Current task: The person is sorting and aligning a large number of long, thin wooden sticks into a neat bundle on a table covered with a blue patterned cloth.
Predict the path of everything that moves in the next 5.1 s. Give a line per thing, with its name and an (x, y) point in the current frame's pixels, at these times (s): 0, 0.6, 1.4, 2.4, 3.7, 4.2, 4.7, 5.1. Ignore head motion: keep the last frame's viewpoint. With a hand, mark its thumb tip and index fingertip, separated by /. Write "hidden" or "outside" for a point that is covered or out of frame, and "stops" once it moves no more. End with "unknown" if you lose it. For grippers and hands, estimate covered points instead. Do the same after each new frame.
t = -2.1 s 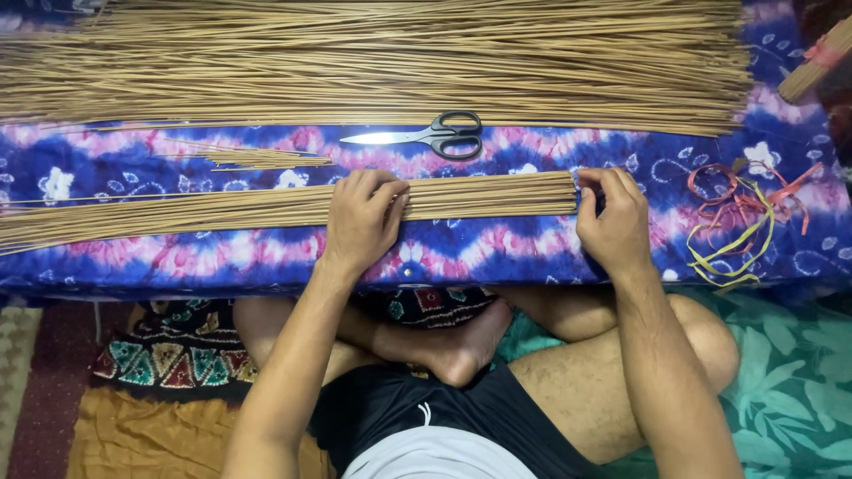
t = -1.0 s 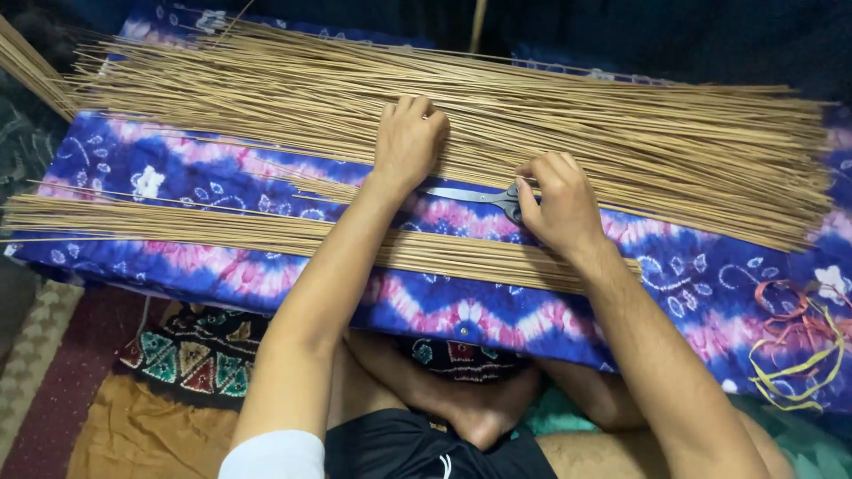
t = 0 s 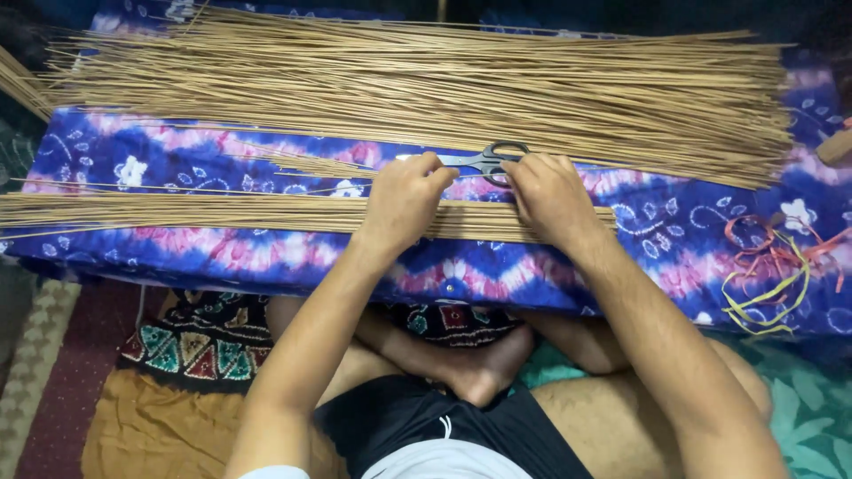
long thin wooden stick: (433, 162) (440, 207) (307, 219) (293, 186) (309, 195) (313, 195) (327, 200) (336, 202)
left hand: (444, 174)/(448, 180) (473, 219)/(474, 225) (498, 228)/(494, 232) (474, 207)/(480, 197) (469, 218)/(468, 210) (471, 213)/(478, 205) (482, 216)/(482, 214) (490, 221)/(490, 219)
right hand: (511, 180)/(505, 169) (513, 225)/(509, 215) (534, 235)/(530, 223) (609, 222)/(605, 211) (607, 223)/(605, 215) (615, 223)/(612, 214) (635, 221)/(648, 206) (626, 223)/(652, 201)

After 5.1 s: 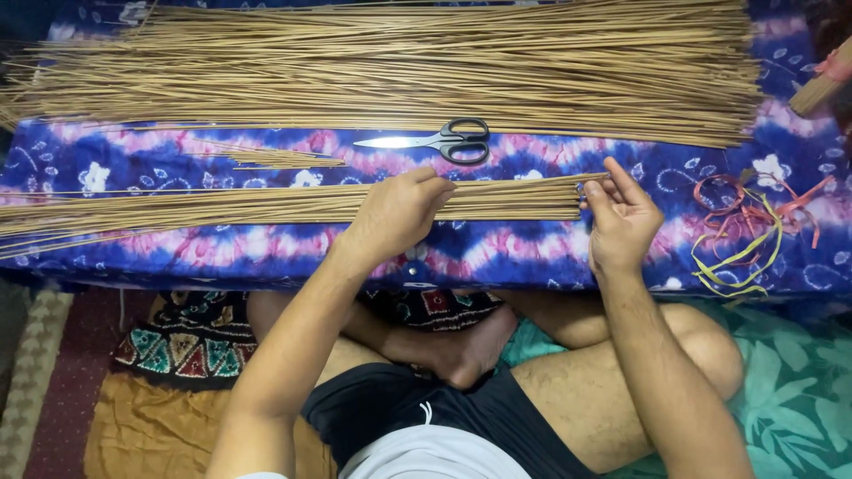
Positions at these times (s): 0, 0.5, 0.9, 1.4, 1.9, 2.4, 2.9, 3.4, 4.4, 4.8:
long thin wooden stick: (293, 192) (294, 193) (288, 205) (296, 210) (345, 186) (380, 185) (422, 195) (489, 220) (550, 254) (531, 248)
left hand: (446, 196)/(446, 194) (447, 196)/(447, 196) (445, 193)/(441, 194) (462, 206)/(458, 209) (451, 194)/(443, 198) (406, 188)/(399, 189) (423, 196)/(415, 192) (456, 210)/(448, 210) (421, 203)/(417, 198) (393, 179)/(380, 175)
right hand: (589, 186)/(613, 161) (590, 189)/(611, 164) (605, 184)/(649, 145) (491, 212)/(494, 212) (490, 208)/(492, 208) (544, 211)/(539, 208) (517, 218)/(509, 209) (485, 233)/(475, 219) (494, 231)/(485, 228) (509, 226)/(490, 223)

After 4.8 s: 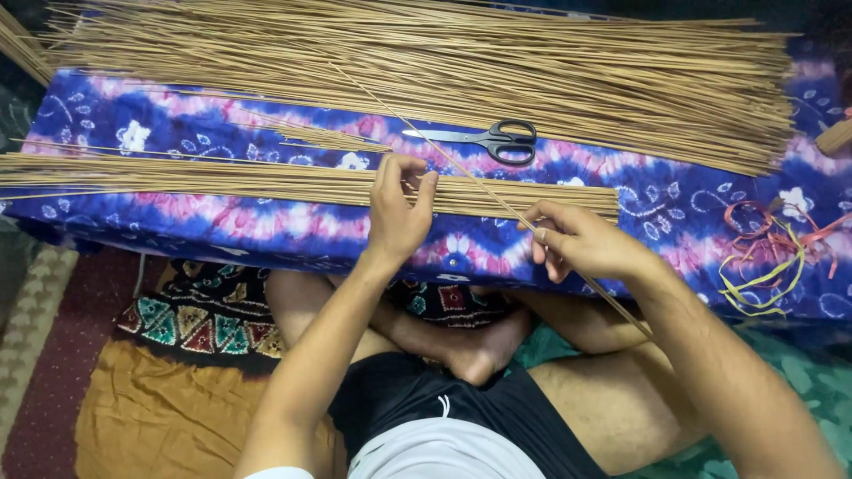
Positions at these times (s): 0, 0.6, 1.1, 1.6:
long thin wooden stick: (563, 257) (539, 268) stops
left hand: (437, 174)/(425, 168) (426, 153)/(436, 134) (440, 166)/(431, 138) (430, 163)/(438, 136)
right hand: (545, 233)/(524, 229) (527, 253)/(511, 249) stops

